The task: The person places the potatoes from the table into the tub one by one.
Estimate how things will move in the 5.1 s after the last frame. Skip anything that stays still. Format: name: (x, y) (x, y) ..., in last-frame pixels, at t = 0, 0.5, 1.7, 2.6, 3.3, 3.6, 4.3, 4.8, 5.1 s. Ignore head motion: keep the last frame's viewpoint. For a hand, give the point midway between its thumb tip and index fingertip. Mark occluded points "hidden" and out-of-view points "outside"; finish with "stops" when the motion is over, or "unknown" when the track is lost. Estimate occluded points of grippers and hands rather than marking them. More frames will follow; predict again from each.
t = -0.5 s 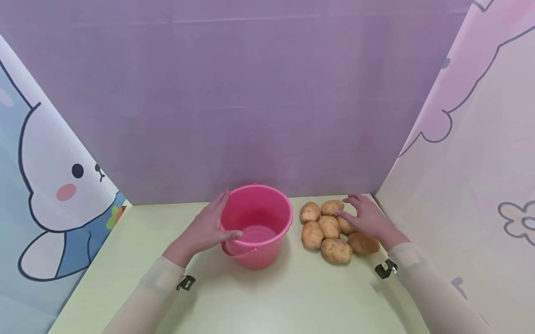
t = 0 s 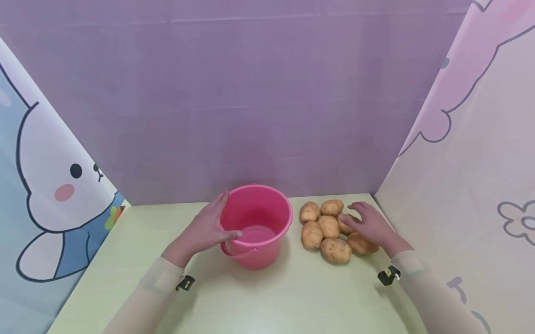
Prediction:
light brown potato: (346, 225) (346, 225) (346, 222) (351, 213) (346, 205) (340, 203) (324, 195) (314, 191) (310, 189)
right hand: (344, 213) (343, 217) (339, 222) (344, 212) (338, 205) (332, 203) (316, 195) (306, 192) (300, 190)

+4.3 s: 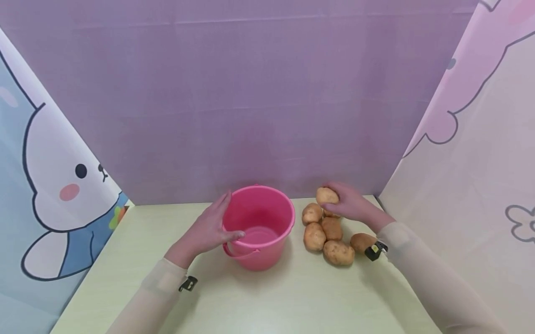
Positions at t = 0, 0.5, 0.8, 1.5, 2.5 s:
light brown potato: (327, 197) (317, 193) (312, 191) (294, 187) (269, 193)
right hand: (319, 197) (309, 193) (303, 192) (285, 190) (261, 196)

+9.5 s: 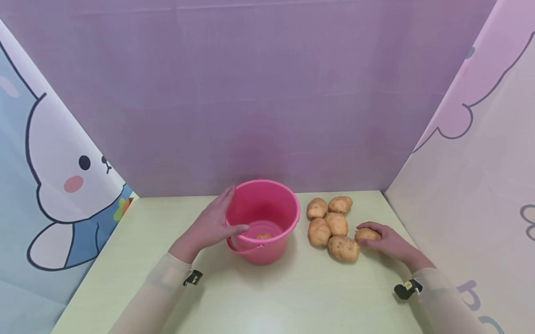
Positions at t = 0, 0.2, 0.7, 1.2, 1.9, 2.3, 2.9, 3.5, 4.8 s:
smooth oval brown potato: (369, 237) (368, 236) (369, 227) (366, 223) (357, 213) (351, 209) (338, 199) (328, 192) (300, 183)
right hand: (358, 235) (358, 234) (360, 225) (357, 220) (348, 210) (341, 206) (328, 198) (317, 190) (289, 185)

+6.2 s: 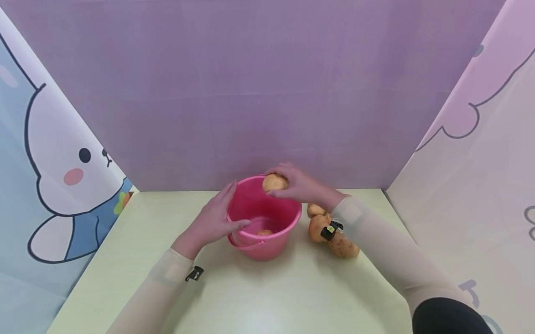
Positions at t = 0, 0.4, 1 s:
smooth oval brown potato: (275, 184) (268, 187) (265, 189)
right hand: (264, 186) (258, 189) (254, 191)

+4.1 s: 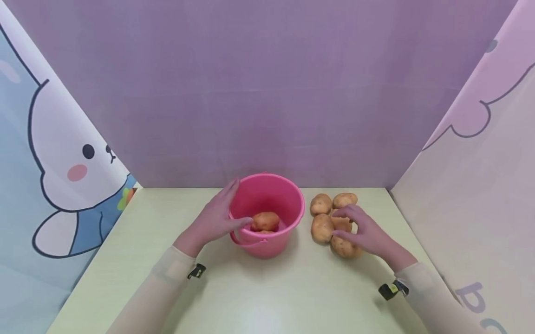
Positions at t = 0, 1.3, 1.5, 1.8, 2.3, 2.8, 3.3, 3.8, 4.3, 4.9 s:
large speckled potato: (346, 246) (346, 246) (346, 246) (345, 245) (343, 246) (343, 244) (343, 236) (338, 228) (334, 220) (330, 207)
right hand: (333, 227) (336, 241) (335, 243) (334, 245) (333, 247) (334, 244) (332, 235) (328, 227) (324, 220) (318, 208)

